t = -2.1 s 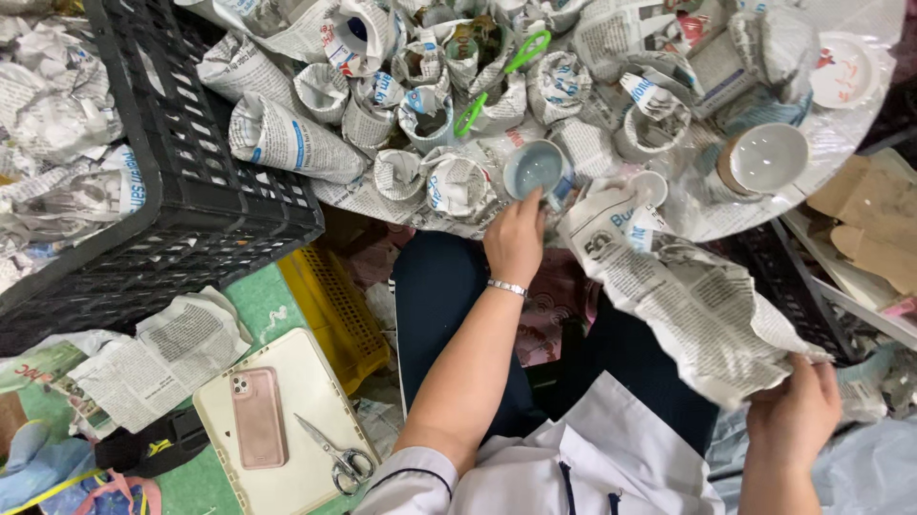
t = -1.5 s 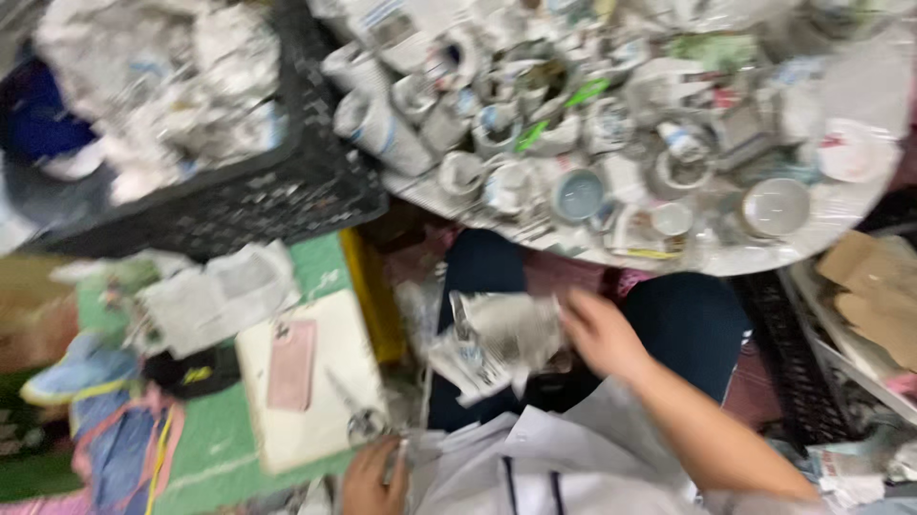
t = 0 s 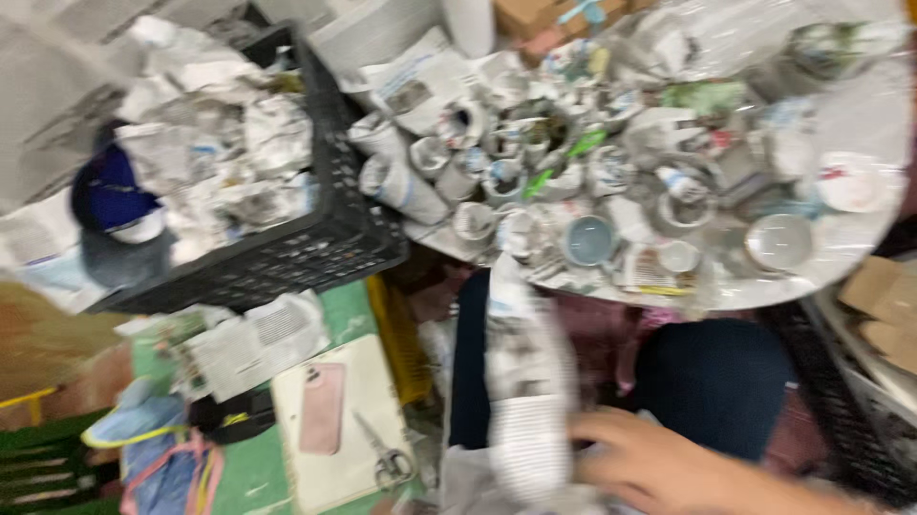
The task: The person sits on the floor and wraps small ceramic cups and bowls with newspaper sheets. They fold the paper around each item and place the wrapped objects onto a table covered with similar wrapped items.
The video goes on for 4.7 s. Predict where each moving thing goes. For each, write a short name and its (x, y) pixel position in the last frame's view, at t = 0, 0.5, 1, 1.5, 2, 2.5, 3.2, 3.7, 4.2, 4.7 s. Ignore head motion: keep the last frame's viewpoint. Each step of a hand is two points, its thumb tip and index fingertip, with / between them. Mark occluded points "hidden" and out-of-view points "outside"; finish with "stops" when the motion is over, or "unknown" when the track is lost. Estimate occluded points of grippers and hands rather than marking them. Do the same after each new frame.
newspaper sheet with blue headline and photo: (527, 386) (448, 449) (689, 398) (673, 395) (656, 395) (670, 396) (669, 389) (660, 368) (658, 377) (658, 367)
left hand: (443, 478)/(437, 488) (444, 481)/(444, 462) (726, 460)/(747, 395) (672, 448)/(694, 414) (575, 367)/(618, 372) (590, 399)/(603, 381) (580, 355)/(606, 335) (597, 381)/(592, 315) (585, 415)/(595, 380) (592, 366)/(590, 351)
right hand: (614, 488)/(600, 479) (528, 413)/(517, 397) outside (725, 454)/(705, 415) (704, 453)/(701, 435) (717, 448)/(721, 421) (707, 449)/(699, 431) (710, 429)/(709, 417) (719, 413)/(717, 417) (721, 388)/(723, 405)

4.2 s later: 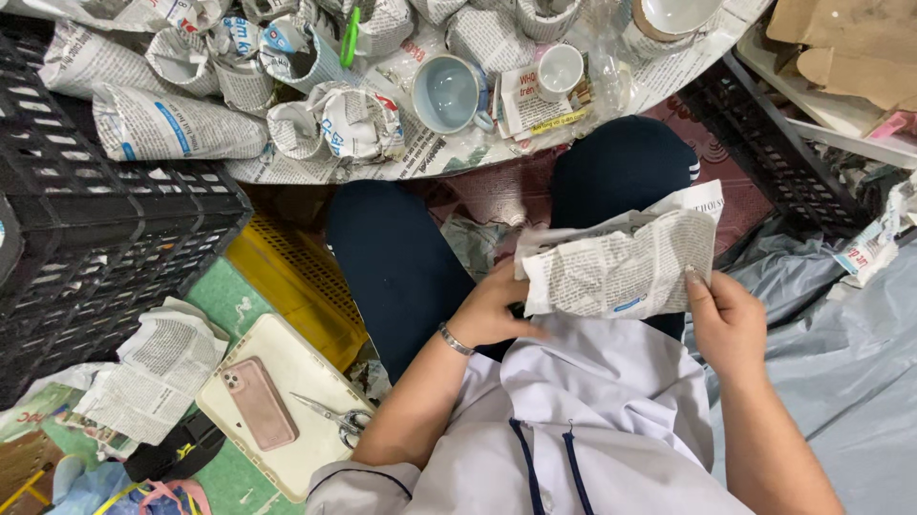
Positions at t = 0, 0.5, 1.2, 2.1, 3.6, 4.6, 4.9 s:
newspaper sheet with blue headline and photo: (619, 260) (616, 253) (622, 248) (619, 244) (612, 237) stops
left hand: (542, 332)/(547, 288) (538, 279)/(533, 258) (616, 277)/(607, 210) (578, 249)/(547, 198) (557, 296)/(546, 283) (544, 289)/(537, 290) (535, 285)/(531, 285)
right hand: (692, 280)/(690, 282) (692, 256)/(695, 272) (696, 243)/(696, 265) (643, 276)/(675, 225) (646, 264)/(681, 218) stops

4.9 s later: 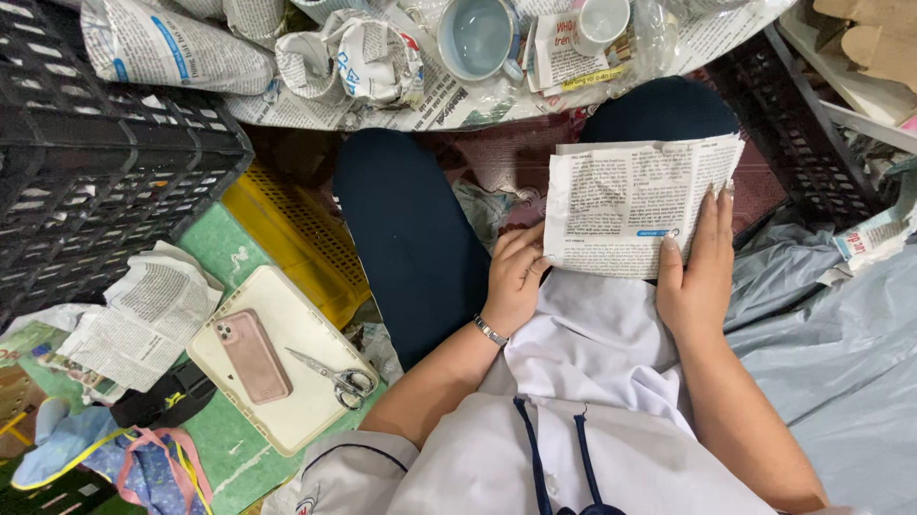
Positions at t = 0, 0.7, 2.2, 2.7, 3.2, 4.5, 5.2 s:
newspaper sheet with blue headline and photo: (638, 207) (639, 207) (645, 207) (634, 254) (648, 238) stops
left hand: (548, 255)/(543, 255) (550, 264)/(549, 257) (598, 296)/(598, 285) (572, 266)/(598, 232) (596, 292)/(609, 277) (657, 269)/(683, 232) (655, 276)/(690, 249)
right hand: (669, 239)/(713, 196) (674, 238)/(715, 194) (657, 283)/(641, 244) (670, 318)/(644, 297) (685, 307)/(672, 292) (695, 245)/(720, 202) (722, 203)/(718, 197)

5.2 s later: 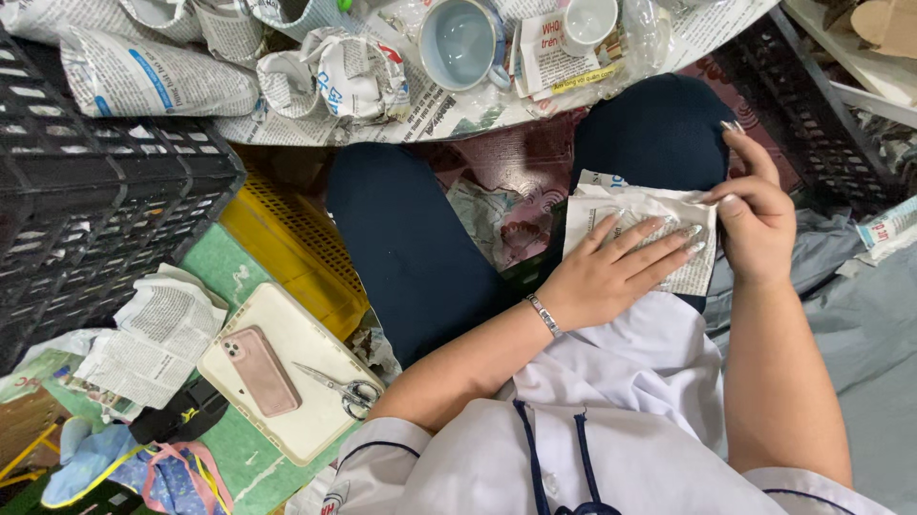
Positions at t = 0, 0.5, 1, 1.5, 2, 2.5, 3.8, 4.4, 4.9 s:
newspaper sheet with blue headline and photo: (642, 236) (640, 235) (647, 227) (652, 234) (659, 269) (654, 261) (594, 265) (538, 222) (533, 207)
left hand: (652, 280)/(687, 251) (651, 281)/(683, 250) (656, 287)/(668, 211) (616, 246)/(576, 158) (633, 279)/(636, 250) (617, 274)/(623, 252) (563, 265)/(572, 242) (513, 204)/(513, 201) (510, 189)/(514, 188)
right hand: (718, 201)/(713, 194) (711, 205)/(716, 202) (677, 254)/(689, 212) (686, 245)/(720, 209) (709, 253)/(757, 189) (682, 275)/(683, 254) (636, 264)/(635, 216) (569, 200)/(559, 177) (577, 181)/(558, 182)

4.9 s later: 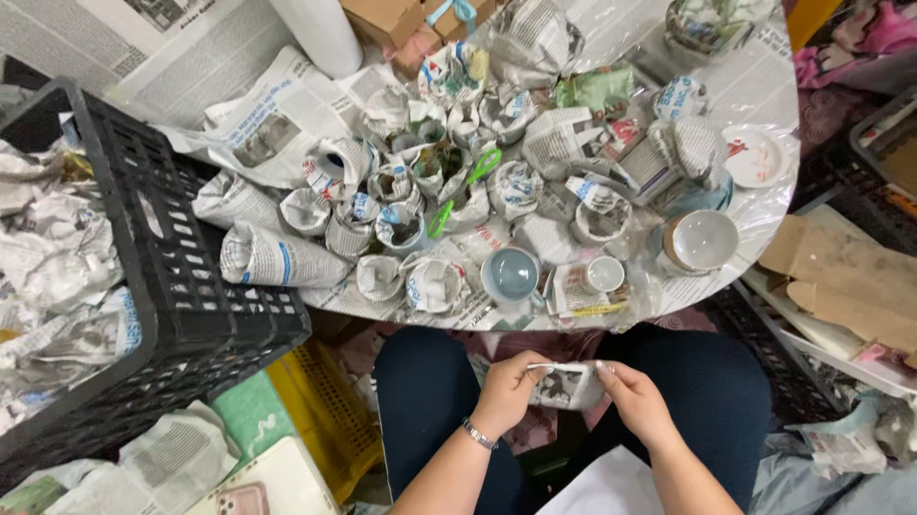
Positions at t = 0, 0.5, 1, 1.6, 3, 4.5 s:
newspaper sheet with blue headline and photo: (566, 385) (576, 369) (582, 294) (600, 309) (575, 274) (575, 274)
small white cup: (603, 275) (603, 275) (603, 275) (649, 273) (602, 266) hidden
left hand: (548, 367)/(549, 365) (558, 370)/(563, 369) (555, 306)/(564, 308) (584, 311)/(583, 319) (564, 378)/(550, 357) (552, 341)/(567, 322)
right hand: (599, 368)/(581, 365) (615, 345)/(615, 337) (619, 305)/(617, 284) (654, 300)/(659, 293) (590, 299)/(608, 270) (633, 237)/(636, 234)

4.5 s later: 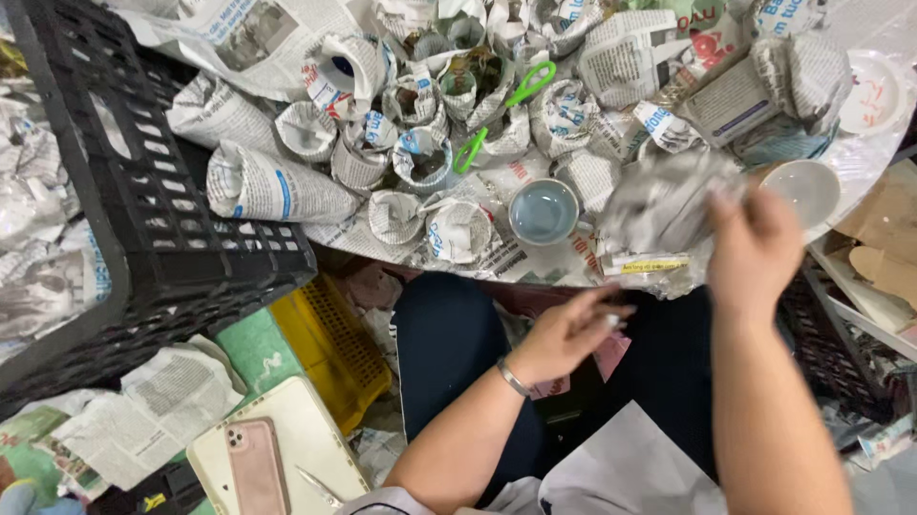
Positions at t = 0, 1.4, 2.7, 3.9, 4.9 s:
crumpled newspaper piece with blue lettering: (665, 207) (574, 292) (578, 283) (610, 310) (680, 412)
left hand: (604, 320)/(618, 294) (494, 279)/(537, 253) (500, 285)/(540, 270) (535, 303)/(573, 291) (587, 450)/(589, 416)
right hand: (719, 200)/(723, 196) (640, 331)/(624, 319) (591, 304)/(599, 278) (904, 102)/outside (667, 498)/(665, 464)

